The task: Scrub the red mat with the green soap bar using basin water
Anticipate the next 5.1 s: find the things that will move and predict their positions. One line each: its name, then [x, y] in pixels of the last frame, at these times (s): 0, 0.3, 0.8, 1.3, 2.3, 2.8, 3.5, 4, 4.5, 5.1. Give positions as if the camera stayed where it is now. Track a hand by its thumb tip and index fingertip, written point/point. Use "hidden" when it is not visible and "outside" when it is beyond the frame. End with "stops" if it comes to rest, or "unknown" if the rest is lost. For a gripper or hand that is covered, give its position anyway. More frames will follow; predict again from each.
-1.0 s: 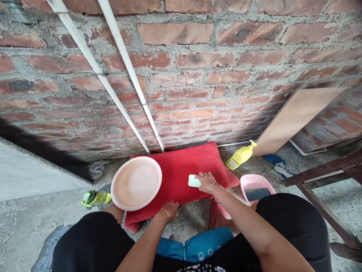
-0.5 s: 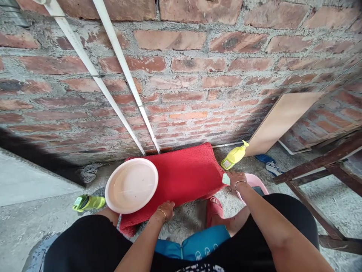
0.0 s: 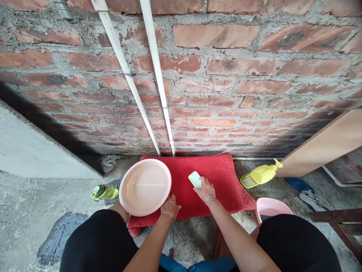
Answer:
pale green soap bar: [195, 180] [194, 181] [178, 169] [232, 173] [213, 162] [198, 158] [228, 158] [181, 170] [228, 170] [192, 170]
left hand: [179, 207]/[173, 197] [180, 217]/[175, 199] [178, 215]/[174, 201] [178, 214]/[174, 201] [178, 214]/[174, 201] [178, 214]/[174, 201] [176, 215]/[174, 202] [178, 216]/[174, 201] stops
right hand: [196, 189]/[200, 180] [194, 188]/[198, 178] [177, 175]/[179, 165] [229, 176]/[234, 171] [212, 167]/[214, 160] [197, 164]/[199, 157] [227, 163]/[229, 157] [182, 178]/[180, 170] [229, 176]/[229, 169] [194, 177]/[194, 169]

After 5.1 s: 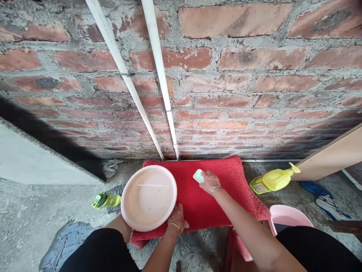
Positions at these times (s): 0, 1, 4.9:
pale green soap bar: [199, 176] [229, 182] [245, 213]
left hand: [186, 228]/[180, 209] [186, 226]/[180, 209] [174, 229]/[171, 212]
right hand: [201, 184]/[201, 175] [230, 190]/[231, 181] [250, 224]/[248, 213]

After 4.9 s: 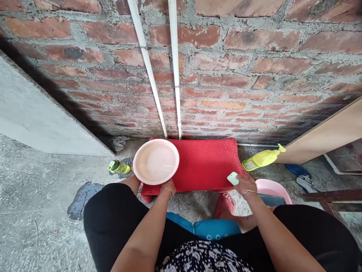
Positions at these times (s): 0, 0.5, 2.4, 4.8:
pale green soap bar: [234, 178] [195, 186] [222, 184] [217, 183]
left hand: [176, 187]/[173, 177] [172, 187]/[171, 177] [164, 166]/[164, 165] [225, 145]/[221, 152]
right hand: [237, 185]/[236, 178] [200, 193]/[194, 187] [233, 191]/[223, 183] [223, 191]/[215, 182]

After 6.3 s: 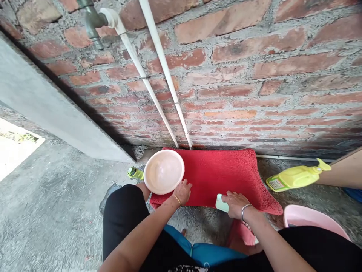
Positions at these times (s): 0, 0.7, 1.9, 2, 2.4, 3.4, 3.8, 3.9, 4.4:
pale green soap bar: [222, 202] [187, 189] [243, 208] [263, 206] [192, 183] [191, 178] [250, 180] [263, 184] [191, 169]
left hand: [189, 193]/[192, 188] [174, 201]/[179, 191] [181, 200]/[183, 196] [183, 202]/[182, 195] stops
right hand: [232, 212]/[223, 201] [190, 200]/[188, 189] [252, 218]/[244, 203] [265, 215]/[260, 202] [196, 192]/[194, 182] [196, 186]/[193, 177] [249, 188]/[252, 180] [256, 189]/[262, 183] [194, 177]/[193, 170]

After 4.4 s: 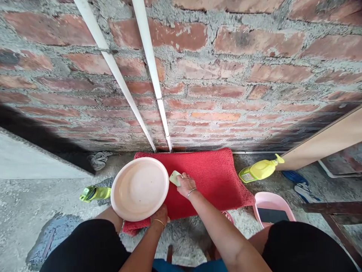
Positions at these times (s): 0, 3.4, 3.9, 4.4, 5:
pale green soap bar: [176, 178] [217, 157] [194, 170] [193, 169] [216, 167]
right hand: [180, 187]/[179, 178] [218, 165]/[219, 158] [196, 178]/[197, 170] [194, 179]/[194, 171] [214, 174]/[218, 168]

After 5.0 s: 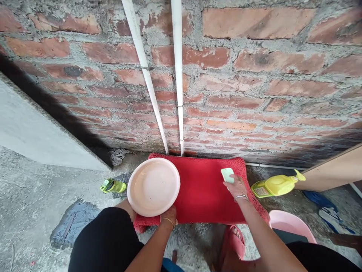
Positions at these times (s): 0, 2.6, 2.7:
pale green soap bar: [228, 175] [196, 172] [186, 171]
right hand: [225, 182]/[229, 176] [197, 181]/[197, 173] [186, 180]/[186, 172]

